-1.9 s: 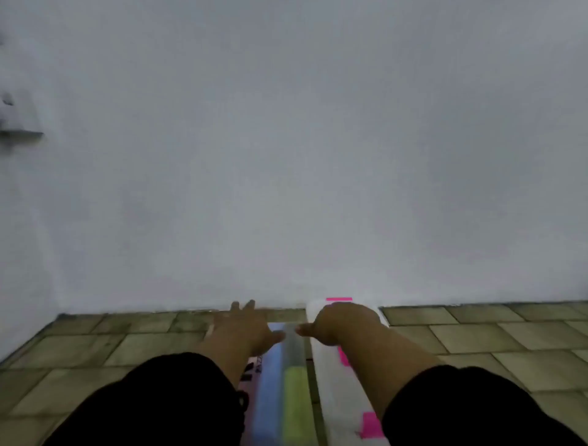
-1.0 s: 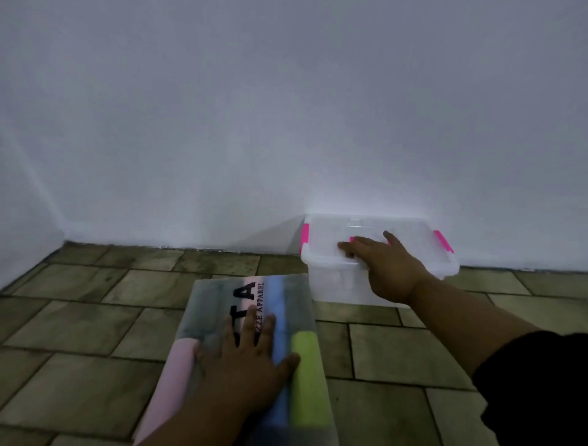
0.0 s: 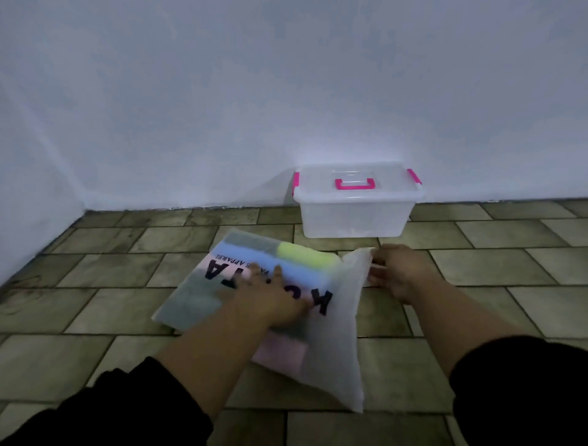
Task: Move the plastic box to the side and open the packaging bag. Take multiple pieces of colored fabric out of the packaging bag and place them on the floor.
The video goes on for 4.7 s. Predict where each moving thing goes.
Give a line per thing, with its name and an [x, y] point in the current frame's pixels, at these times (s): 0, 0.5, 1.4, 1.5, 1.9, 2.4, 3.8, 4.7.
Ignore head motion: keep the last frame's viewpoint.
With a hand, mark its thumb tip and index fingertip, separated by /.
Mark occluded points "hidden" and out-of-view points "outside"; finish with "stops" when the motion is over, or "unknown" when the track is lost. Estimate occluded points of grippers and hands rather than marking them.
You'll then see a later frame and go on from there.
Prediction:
frosted KURTA packaging bag: [271, 308] [268, 290] [270, 289] [270, 291] [269, 290] [264, 285] [253, 286] [247, 290]
red fabric roll: [296, 294] [311, 280] [291, 280] [291, 280] [291, 280] [291, 280] [291, 280] [297, 279]
blue fabric roll: [301, 275] [300, 262] [292, 258] stops
lime green fabric roll: [308, 257] [300, 244] [286, 240] stops
pink fabric roll: [280, 353] [293, 330] [270, 322] stops
pink fabric roll: [223, 269] [225, 266] [211, 256] stops
blue fabric roll: [241, 255] [238, 252] [221, 245] stops
dark green fabric roll: [252, 242] [243, 239] [240, 235] [240, 235] [240, 235] hidden hidden hidden
left hand: [310, 296]/[279, 258] [330, 283]/[301, 249] [357, 348]/[351, 350] [354, 352]/[350, 352] [357, 266]/[346, 271] [344, 262]/[326, 272] [290, 277]/[308, 244] [275, 283]/[295, 254]
right hand: [369, 256]/[371, 249] [355, 362]/[359, 372] [367, 268]/[367, 278] [365, 247]/[364, 253] [367, 252]/[353, 270] [334, 286]/[334, 303] [320, 307]/[313, 292] [301, 287]/[308, 289]

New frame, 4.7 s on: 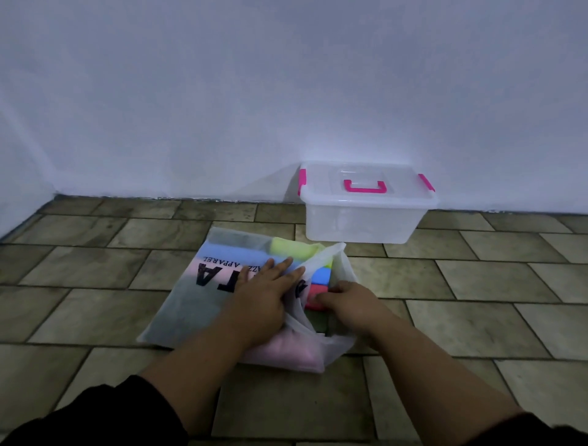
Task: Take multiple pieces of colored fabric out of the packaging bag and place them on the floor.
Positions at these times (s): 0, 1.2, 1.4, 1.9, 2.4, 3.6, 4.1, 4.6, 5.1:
frosted KURTA packaging bag: [248, 299] [254, 310] [255, 308] [253, 310] [257, 309] stops
red fabric roll: [316, 297] [350, 270] stops
blue fabric roll: [319, 276] [319, 276] [315, 282] [356, 285] [355, 266] [387, 270] stops
lime green fabric roll: [299, 250] [299, 250] [299, 250] [299, 250] [299, 250] [298, 259] [306, 271] [310, 283] [310, 282]
left hand: [279, 291]/[303, 260] [306, 306]/[299, 258] [301, 306]/[299, 261] [301, 304]/[297, 259] [322, 294]/[296, 263] [300, 296]/[290, 242] [297, 299]/[293, 258] [294, 301]/[299, 262] [296, 299]/[297, 252]
right hand: [309, 298]/[315, 299] [342, 269]/[337, 264] [318, 296]/[317, 271] [382, 299]/[387, 278] [376, 279]/[387, 267] [325, 276]/[320, 266] [325, 288]/[322, 259] [324, 299]/[327, 277] [318, 295]/[325, 264]

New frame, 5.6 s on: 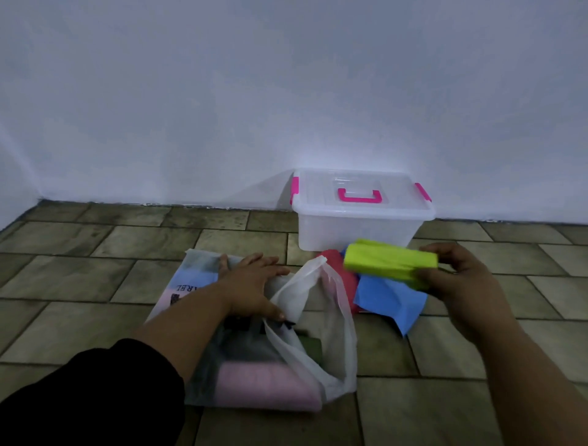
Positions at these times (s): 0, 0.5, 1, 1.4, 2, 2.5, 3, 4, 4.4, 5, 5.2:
frosted KURTA packaging bag: [246, 331] [244, 331] [231, 334] [232, 332] [232, 335] [241, 328] [229, 330] [223, 349] [230, 338] [239, 302] [231, 305]
lime green fabric roll: [390, 261] [396, 267] [423, 293] stops
dark green fabric roll: [292, 348] [292, 348] [311, 348] [389, 291] [388, 265] stops
pink fabric roll: [268, 386] [268, 386] [268, 386] [268, 386] [268, 386] [295, 363] [303, 365] [401, 390] stops
pink fabric roll: [165, 303] [165, 303] [165, 303] [165, 303] [165, 303] [165, 303] [165, 303] [165, 303] [165, 303] [250, 320] [279, 325]
dark green fabric roll: hidden hidden hidden hidden hidden hidden hidden hidden [204, 340] [180, 328] [236, 357]
dark green fabric roll: hidden hidden hidden hidden hidden hidden hidden hidden [183, 370] [137, 372] [158, 345]
left hand: [283, 317]/[288, 264] [304, 316]/[298, 254] [287, 362]/[276, 290] [288, 358]/[275, 288] [286, 389]/[280, 297] [289, 384]/[286, 298] [283, 364]/[273, 293] [259, 317]/[237, 272] [168, 286]/[166, 290] [182, 163]/[185, 166] [145, 187]/[143, 190]
right hand: [416, 276]/[419, 255] [396, 293]/[401, 271] [307, 366]/[291, 332] [417, 300]/[410, 282] [324, 333]/[323, 316] [323, 359]/[309, 337] [307, 368]/[306, 340] [290, 383]/[325, 318] [290, 384]/[328, 322] [290, 391]/[335, 323] [296, 387]/[341, 321]

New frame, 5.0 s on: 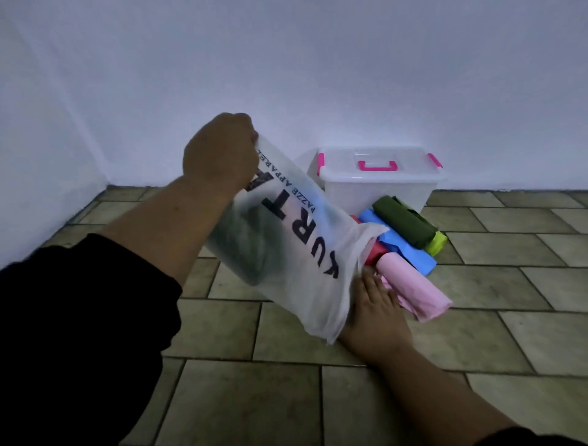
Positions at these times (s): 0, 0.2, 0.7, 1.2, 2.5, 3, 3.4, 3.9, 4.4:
frosted KURTA packaging bag: [285, 239] [277, 245] [252, 270] [244, 270] [242, 269] [243, 271] [243, 269] [253, 272] [242, 271]
pink fabric roll: [302, 254] [316, 256] [270, 256] [307, 276] [365, 225] stops
blue fabric roll: [256, 239] [256, 239] [256, 239] [256, 239] [309, 257] [351, 257] [376, 275] [385, 281] [385, 281]
dark green fabric roll: [253, 239] [286, 272] [290, 271] stops
dark green fabric roll: [234, 253] [236, 254] [204, 270] stops
left hand: [245, 129]/[245, 133] [213, 153]/[210, 157] [360, 255]/[330, 212] [292, 254]/[276, 225] [282, 241]/[279, 225] [280, 244]/[276, 229] [284, 245]/[278, 228] [308, 239]/[295, 210] [291, 242]/[282, 224]
right hand: [326, 312]/[359, 265] [329, 311]/[365, 263] [334, 311]/[360, 267] [302, 293]/[302, 256] [318, 265]/[317, 243] [371, 279]/[376, 257] [399, 305]/[402, 277] [334, 254]/[329, 237] [315, 252]/[313, 235]

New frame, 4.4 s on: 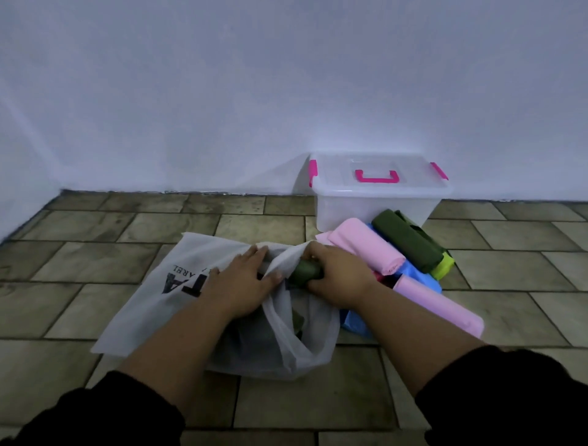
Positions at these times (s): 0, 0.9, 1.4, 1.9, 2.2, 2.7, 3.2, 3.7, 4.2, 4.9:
frosted KURTA packaging bag: [221, 303] [224, 307] [220, 310] [223, 304] [228, 302] [226, 304] [241, 300] [263, 282] [252, 296] [188, 259]
dark green fabric roll: [305, 270] [390, 268] stops
dark green fabric roll: [289, 321] [289, 321] [295, 328] [295, 302] [361, 269] [374, 241] stops
dark green fabric roll: [161, 348] [161, 348] [161, 348] [161, 348] [161, 348] [161, 348] [161, 348] [232, 308] [285, 318] [333, 298]
left hand: [279, 268]/[268, 244] [283, 302]/[260, 256] [275, 309]/[258, 257] [276, 296]/[261, 252] [278, 304]/[259, 253] [280, 307]/[260, 258] [182, 277]/[149, 269] [179, 207]/[187, 214] [209, 259]/[179, 213] [244, 286]/[205, 256]
right hand: [308, 281]/[305, 259] [327, 295]/[329, 273] [292, 344]/[294, 308] [302, 311]/[290, 280] [386, 271]/[371, 248] [399, 253]/[410, 232] [308, 379]/[321, 319] [311, 379]/[325, 329] [338, 358]/[341, 342] [354, 336]/[358, 298]

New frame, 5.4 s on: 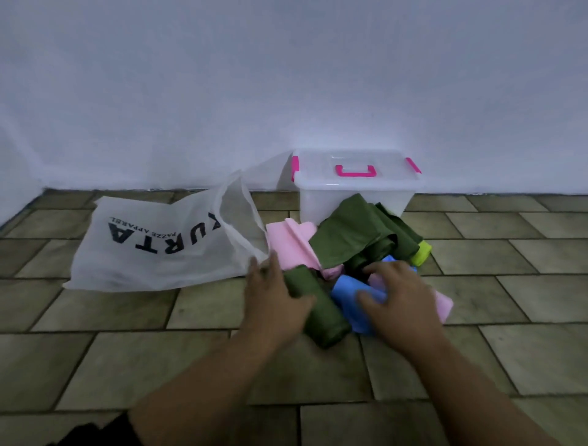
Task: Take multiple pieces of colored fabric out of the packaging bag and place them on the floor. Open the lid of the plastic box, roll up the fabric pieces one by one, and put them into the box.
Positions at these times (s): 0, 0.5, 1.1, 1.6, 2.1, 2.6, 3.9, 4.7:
clear plastic box with pink latches: [356, 193] [356, 193] [356, 193] [322, 194] [322, 195] [323, 194] [324, 182] [324, 182]
clear lid with pink handle: [356, 169] [356, 169] [356, 169] [322, 169] [323, 168] [323, 167] [444, 220] [449, 224]
pink fabric roll: [430, 300] [364, 285] [372, 301] stops
blue fabric roll: [356, 300] [343, 305] stops
dark green fabric roll: [315, 305] [304, 286] [295, 289] stops
left hand: [310, 291]/[270, 243] [326, 317]/[296, 258] [308, 172]/[284, 165] [272, 167]/[269, 175] [257, 168]/[260, 177] [264, 160]/[272, 174] [294, 192]/[254, 173] [286, 237]/[272, 211]
right hand: [356, 290]/[364, 271] [360, 297]/[375, 277] [414, 173]/[427, 168] [368, 165]/[384, 173] [378, 165]/[381, 176] [387, 158]/[392, 159] [430, 239]/[434, 235] [423, 234]/[420, 223]

